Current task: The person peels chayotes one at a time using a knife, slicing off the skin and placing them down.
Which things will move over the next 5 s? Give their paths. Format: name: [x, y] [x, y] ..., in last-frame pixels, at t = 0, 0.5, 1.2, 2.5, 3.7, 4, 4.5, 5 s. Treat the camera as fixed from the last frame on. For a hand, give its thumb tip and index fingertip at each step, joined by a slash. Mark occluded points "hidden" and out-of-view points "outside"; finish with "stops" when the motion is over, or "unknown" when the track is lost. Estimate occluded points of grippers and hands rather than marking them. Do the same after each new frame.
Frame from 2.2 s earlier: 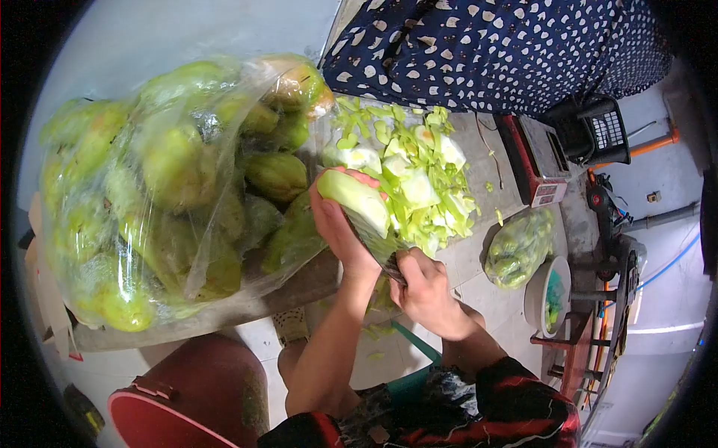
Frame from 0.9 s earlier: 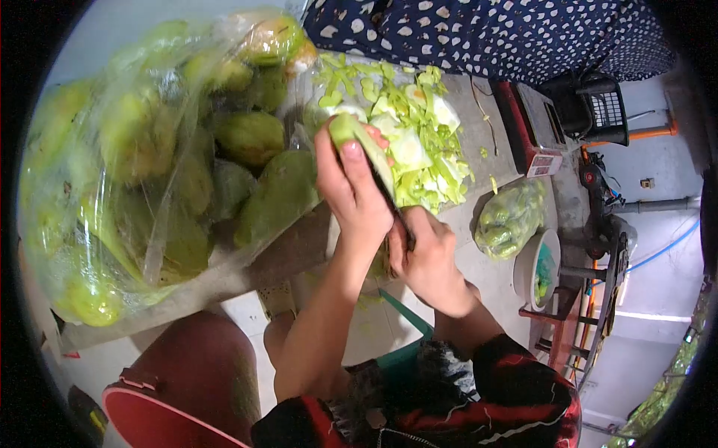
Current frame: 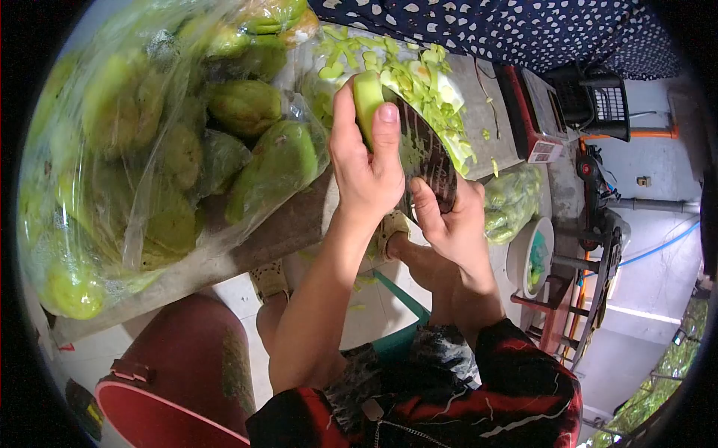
cleaver with dark patterned blade: [422, 155] [433, 152] [438, 129] [424, 161] [430, 164] [431, 161] [444, 159] [448, 147]
peeled pale chayote piece: [370, 112] [381, 116] [361, 127] [358, 119] [381, 138] [383, 138] [367, 123] [362, 108]
left hand: [382, 108]/[376, 79] [392, 98]/[388, 82] [324, 89]/[361, 81] [317, 84]/[352, 68] [354, 94]/[402, 92] [372, 95]/[397, 93] [335, 86]/[367, 77] [413, 118]/[366, 74]
right hand: [417, 186]/[422, 188] [430, 174]/[439, 184] [432, 153]/[435, 155] [429, 182]/[437, 198] [432, 177]/[444, 193] [431, 173]/[445, 193] [449, 168]/[456, 181] [444, 167]/[450, 181]

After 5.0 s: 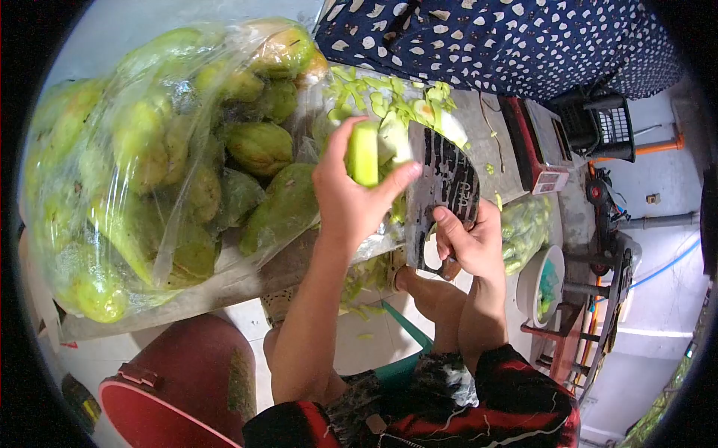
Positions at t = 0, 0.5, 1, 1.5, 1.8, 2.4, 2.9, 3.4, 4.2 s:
cleaver with dark patterned blade: [441, 190] [458, 177] [473, 178] [498, 182] [502, 181] [507, 181] [507, 179] [507, 178] [475, 201]
peeled pale chayote piece: [363, 157] [357, 175] [127, 427] hidden hidden hidden hidden hidden hidden
whole green chayote: [259, 148] [259, 148] [259, 148] [259, 148] [259, 148] [267, 144] [270, 147] [272, 142] [390, 181]
left hand: [409, 165]/[367, 124] [316, 136]/[358, 125] unknown
right hand: [437, 209]/[444, 221] [460, 185]/[463, 198] [490, 179]/[490, 182] [522, 178]/[517, 192] [524, 181]/[520, 197] [526, 180]/[522, 189] [526, 181]/[522, 188] [527, 182]/[524, 188] [471, 210]/[483, 211]

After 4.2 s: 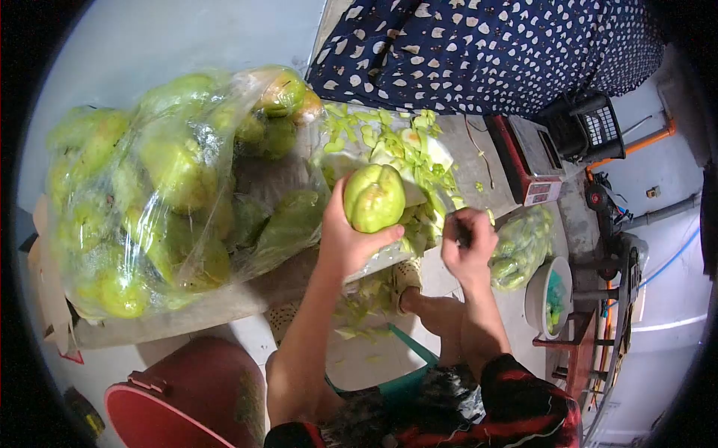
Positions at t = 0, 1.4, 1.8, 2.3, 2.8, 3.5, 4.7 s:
cleaver with dark patterned blade: [451, 211] [415, 225] [446, 186] [427, 225] [414, 289] [419, 259] [441, 210]
whole green chayote: [374, 198] [380, 203] [374, 205] [362, 219] [375, 233] [377, 238] [375, 209]
left hand: [402, 229]/[367, 176] [386, 228]/[364, 173] [383, 232]/[362, 175] [360, 236]/[366, 190] [365, 259]/[374, 193] [373, 246]/[373, 196] [382, 222]/[374, 183]
right hand: [449, 219]/[459, 218] [427, 250]/[433, 227] [452, 213]/[462, 204] [432, 244]/[446, 229] [425, 298]/[437, 271] [425, 260]/[438, 251] [444, 223]/[455, 228]

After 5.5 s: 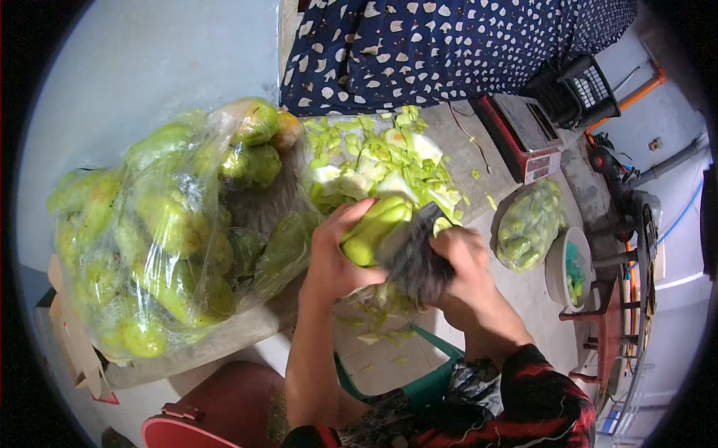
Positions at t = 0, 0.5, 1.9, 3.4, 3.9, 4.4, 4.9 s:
cleaver with dark patterned blade: [415, 253] [413, 203] [393, 235] [403, 222] [410, 191] [383, 257] [390, 243]
whole green chayote: [375, 231] [359, 230] [338, 211] [374, 228] [353, 217] [345, 215] [340, 216]
left hand: [390, 257]/[373, 199] [364, 256]/[356, 199] [309, 202]/[324, 191] [352, 205]/[368, 198] [325, 203]/[347, 192] [323, 210]/[337, 195] [314, 208]/[328, 191]
right hand: [422, 261]/[431, 248] [429, 225]/[436, 215] [409, 248]/[408, 235] [419, 241]/[422, 228] [426, 218]/[432, 206] [403, 265]/[403, 250] [400, 260]/[409, 240]

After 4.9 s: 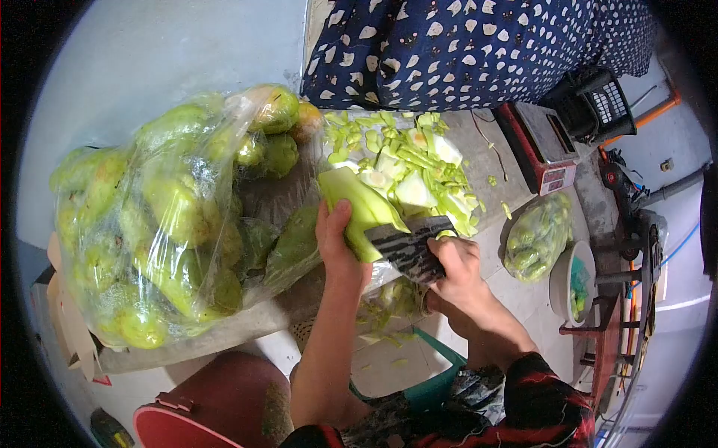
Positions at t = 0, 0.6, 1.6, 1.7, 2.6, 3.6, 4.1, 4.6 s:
cleaver with dark patterned blade: [411, 246] [414, 226] [419, 220] [413, 244] [401, 257] [424, 237] [423, 246] [425, 224]
whole green chayote: [360, 214] [376, 222] [359, 213] [358, 209] [370, 215] [362, 217] [373, 216] [389, 227]
left hand: [334, 204]/[350, 187] [358, 213]/[367, 186] [320, 198]/[347, 183] [321, 199]/[349, 185] [330, 209]/[375, 195] [328, 207]/[353, 185] [341, 211]/[372, 188] [363, 222]/[383, 194]
right hand: [419, 264]/[430, 244] [435, 246]/[437, 233] [431, 242]/[439, 227] [425, 258]/[433, 243] [414, 256]/[427, 262] [426, 256]/[438, 241] [427, 270]/[442, 251] [435, 251]/[446, 238]

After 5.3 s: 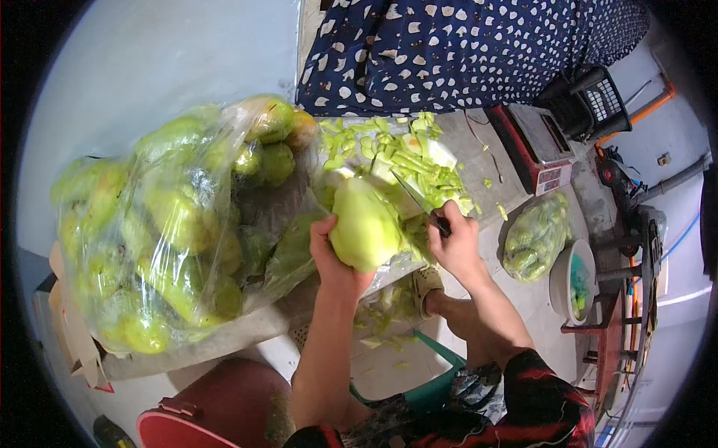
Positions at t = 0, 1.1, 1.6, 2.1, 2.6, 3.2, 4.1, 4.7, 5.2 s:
cleaver with dark patterned blade: [417, 199] [408, 245] [413, 227] [424, 211] [404, 254] [410, 238] [412, 230] [424, 205] [399, 253]
whole green chayote: [366, 223] [361, 221] [369, 226] [382, 230] [362, 218] [358, 219] [367, 228] [362, 215] [370, 214]
left hand: [326, 217]/[361, 196] [323, 212]/[355, 191] [332, 212]/[362, 196] [353, 219]/[382, 202] [323, 207]/[355, 191] [328, 212]/[351, 190] [342, 229]/[366, 200] [321, 204]/[350, 188] [340, 210]/[371, 198]
right hand: [431, 226]/[440, 217] [419, 261]/[431, 244] [426, 254]/[435, 237] [432, 228]/[439, 219] [423, 260]/[429, 250] [414, 259]/[429, 237] [427, 246]/[435, 236] [436, 223]/[443, 218] [419, 261]/[422, 250]

